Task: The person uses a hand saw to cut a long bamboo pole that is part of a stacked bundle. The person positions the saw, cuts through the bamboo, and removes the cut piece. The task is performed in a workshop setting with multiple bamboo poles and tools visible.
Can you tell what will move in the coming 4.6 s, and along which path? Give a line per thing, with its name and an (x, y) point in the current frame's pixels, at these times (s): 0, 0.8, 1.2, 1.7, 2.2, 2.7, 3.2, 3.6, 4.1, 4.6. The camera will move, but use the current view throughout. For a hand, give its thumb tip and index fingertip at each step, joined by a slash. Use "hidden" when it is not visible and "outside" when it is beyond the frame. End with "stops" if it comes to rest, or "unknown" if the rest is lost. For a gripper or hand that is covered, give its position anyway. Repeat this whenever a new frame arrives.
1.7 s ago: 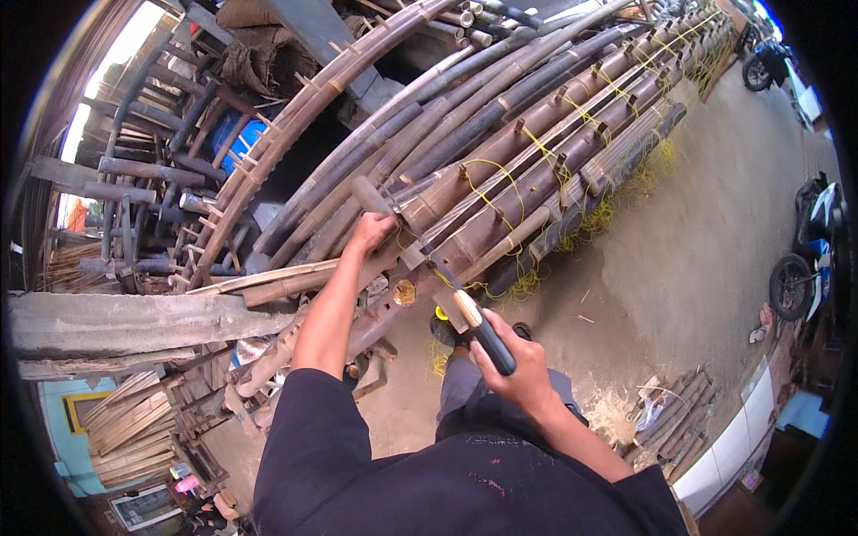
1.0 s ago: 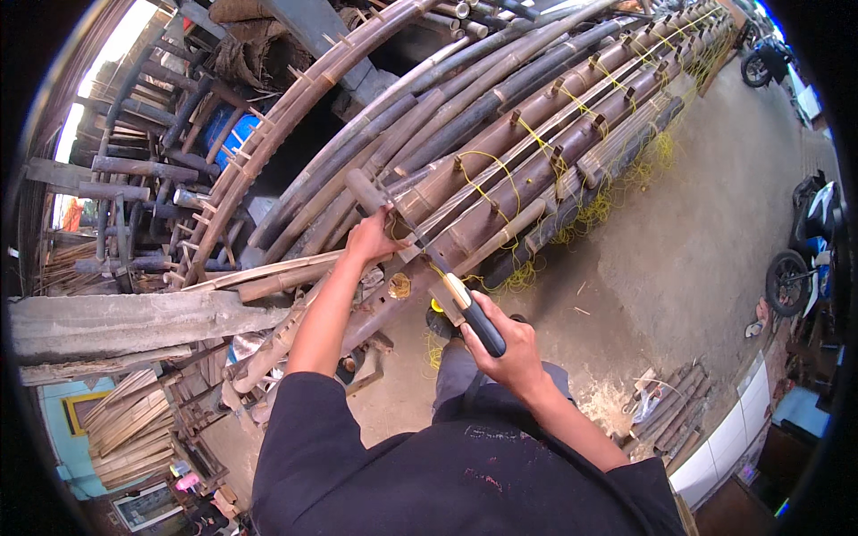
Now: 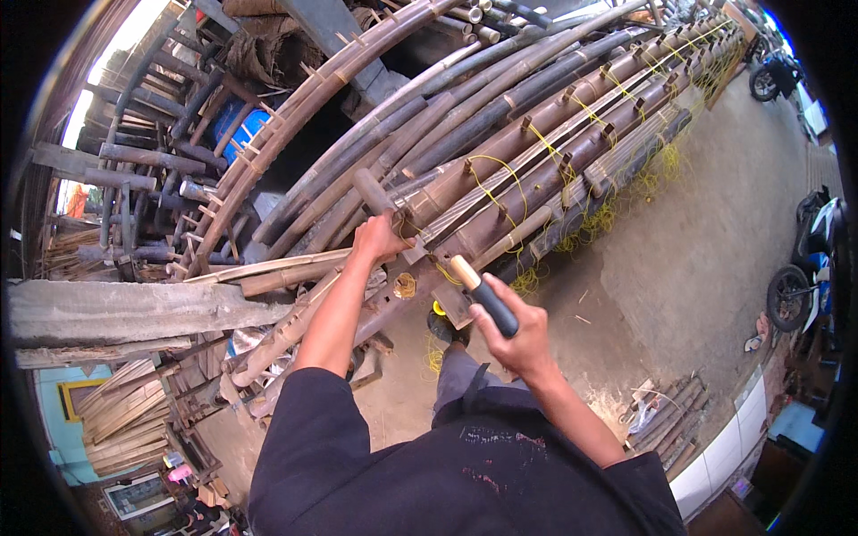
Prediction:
hand saw with black and tan handle: (444, 257) (459, 282) (458, 276) (466, 277) (469, 282) (458, 274) (456, 270) (461, 268) (456, 266) (448, 263)
left hand: (412, 244)/(392, 216) (412, 244)/(391, 216) (412, 243)/(392, 217) (413, 244)/(393, 216) (413, 240)/(395, 211) (412, 223)/(391, 219) (410, 221)/(388, 217) (407, 222)/(389, 217) (401, 219)/(385, 218) (412, 222)/(387, 222)
right hand: (478, 313)/(490, 277) (491, 347)/(505, 310) (490, 346)/(503, 309) (491, 346)/(506, 308) (496, 351)/(510, 313) (486, 347)/(498, 309) (482, 341)/(495, 301) (480, 340)/(494, 302) (471, 335)/(483, 300) (475, 332)/(487, 295)

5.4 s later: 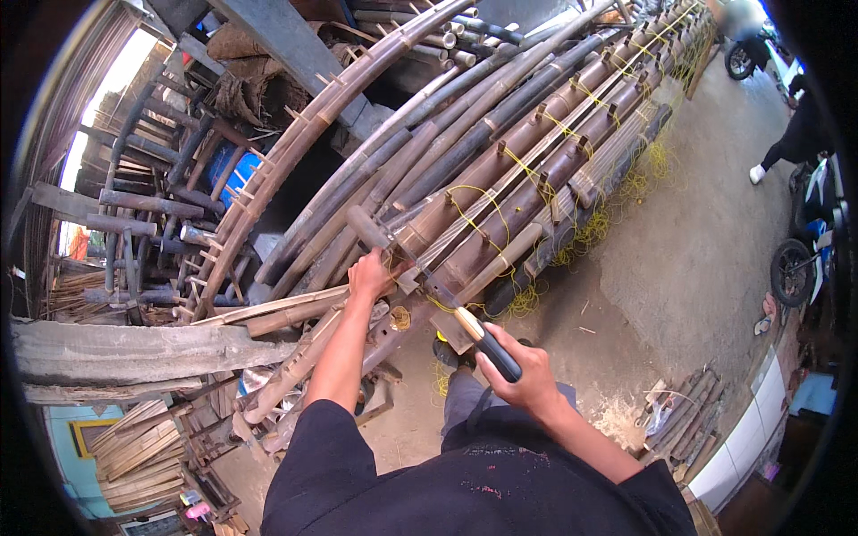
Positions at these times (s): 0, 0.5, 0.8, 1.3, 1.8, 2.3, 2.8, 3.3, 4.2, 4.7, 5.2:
hand saw with black and tan handle: (446, 297) (436, 282) (432, 286) (433, 253) (530, 253) (610, 324) (560, 254) (534, 231) (506, 170) stops
curved knife with wooden handle: (558, 204) (558, 204) (558, 204) (558, 204) (558, 204) (558, 204) (558, 204) (558, 204) hidden hidden (595, 299)
left hand: (406, 266)/(384, 252) (410, 262)/(385, 248) (401, 264)/(379, 251) (409, 259)/(379, 244) (405, 250)/(379, 233) (406, 251)/(383, 235) (405, 251)/(387, 236) (385, 275)/(366, 256) (366, 316)/(346, 290) (395, 288)/(371, 270) (418, 269)/(389, 244)
right hand: (476, 352)/(483, 315) (468, 344)/(477, 306) (462, 346)/(471, 308) (488, 316)/(489, 285) (598, 336)/(579, 325) (623, 376)/(608, 379) (580, 264)/(574, 271) (548, 212)/(544, 208) (571, 209)/(581, 208) (585, 208)/(592, 208) (598, 309)/(600, 309)

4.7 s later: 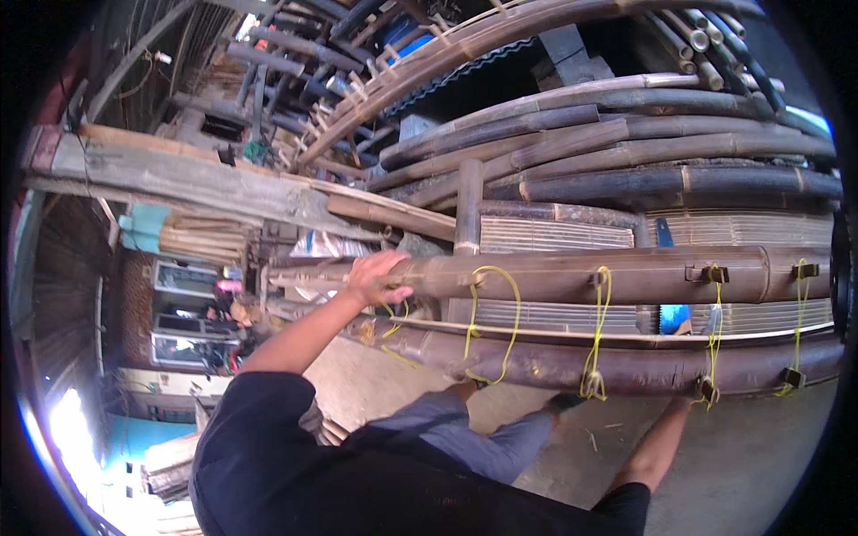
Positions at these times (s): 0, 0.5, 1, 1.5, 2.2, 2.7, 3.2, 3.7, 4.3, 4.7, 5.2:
hand saw with black and tan handle: (674, 319) (674, 319) (674, 319) (674, 319) (674, 319) (674, 319) (674, 319) (674, 319) (674, 319) (669, 309) (626, 433)
curved knife with wooden handle: hidden (564, 471) (520, 519) (449, 471) (427, 344) (423, 373) (416, 400) (619, 448) hidden hidden hidden
left hand: (411, 290)/(406, 255) (433, 297)/(434, 246) (437, 300)/(449, 250) (443, 295)/(452, 242) (424, 276)/(439, 250) (408, 269)/(415, 263) (380, 325)/(380, 318) (457, 392)/(469, 365) (482, 380)/(464, 365) (490, 385)/(478, 371) (499, 401)/(500, 364)
right hand: (696, 356)/(703, 361) (552, 482)/(558, 481) (492, 523)/outside (428, 462)/(470, 472) (412, 351)/(444, 348) (410, 370)/(430, 366) (404, 399)/(425, 393) (616, 441)/(622, 441) (690, 345)/(692, 348) (688, 349)/(694, 349) (668, 431)/(679, 431)

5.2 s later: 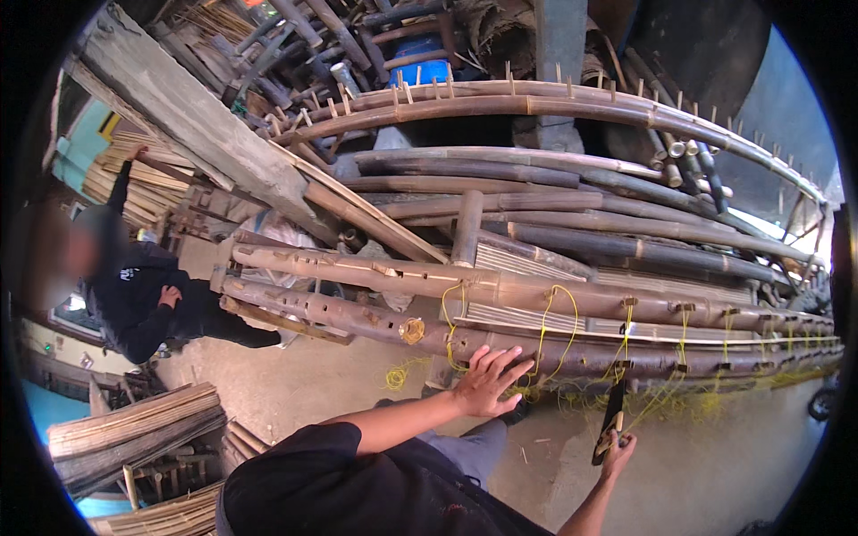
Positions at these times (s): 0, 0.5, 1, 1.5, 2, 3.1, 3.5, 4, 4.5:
hand saw with black and tan handle: (611, 418) outside hidden outside (439, 397) (431, 403) (434, 390) (435, 394) (437, 387)
left hand: (518, 397)/(530, 364) (471, 382)/(489, 357) (428, 346)/(436, 319) (436, 299)/(436, 269) (488, 288)/(482, 255) (473, 317)/(483, 259) (476, 313)/(483, 256) stops
right hand: (615, 433)/(622, 433) outside outside outside (454, 457)/(485, 446) (433, 458)/(464, 447) (427, 448)/(457, 435) stops

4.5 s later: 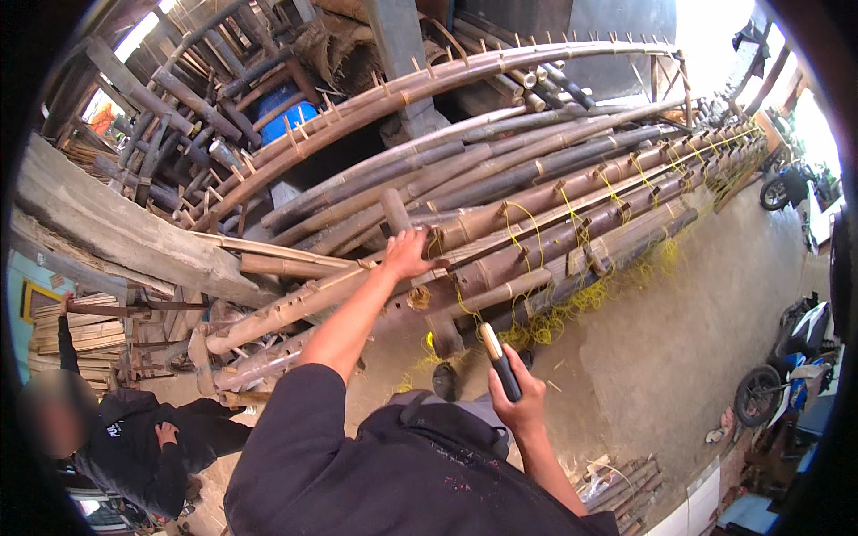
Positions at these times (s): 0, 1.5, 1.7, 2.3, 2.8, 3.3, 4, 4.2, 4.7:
hand saw with black and tan handle: (475, 308) (488, 310) (504, 313) (496, 324) (487, 313) (495, 315) (501, 305) (491, 306) (490, 297)
right hand: (494, 371)/(508, 344) (510, 370)/(525, 344) (524, 378)/(540, 352) (516, 384)/(532, 358) (510, 378)/(523, 352) (518, 378)/(531, 351) (529, 371)/(540, 349) (524, 371)/(536, 348) (519, 360)/(531, 336)

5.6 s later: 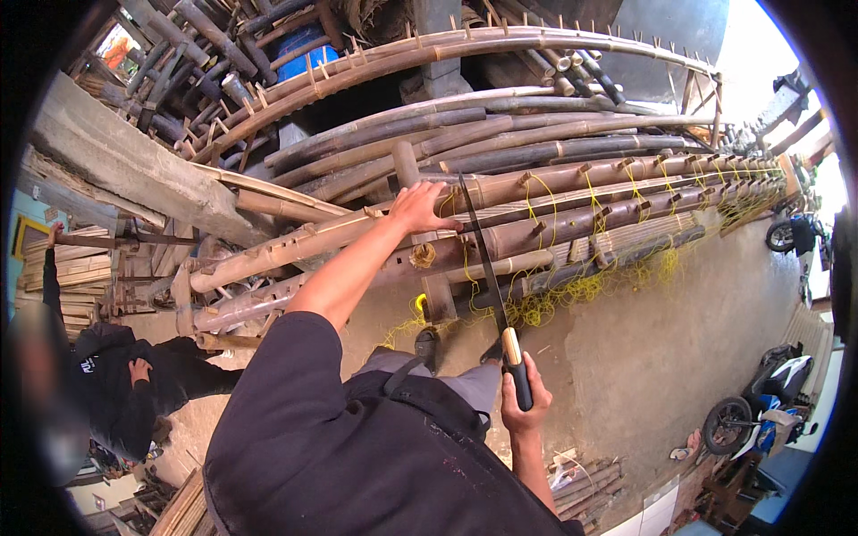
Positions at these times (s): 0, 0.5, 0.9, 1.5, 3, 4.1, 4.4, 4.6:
hand saw with black and tan handle: (497, 308) (501, 312) (502, 308) (504, 293) (492, 302) (505, 298) (498, 294) (490, 283)
right hand: (511, 374)/(530, 350) (510, 382)/(530, 358) (506, 374)/(526, 350) (517, 363)/(536, 340) (496, 368)/(516, 343) (515, 368)/(535, 345) (506, 367)/(524, 344) (501, 355)/(520, 331)

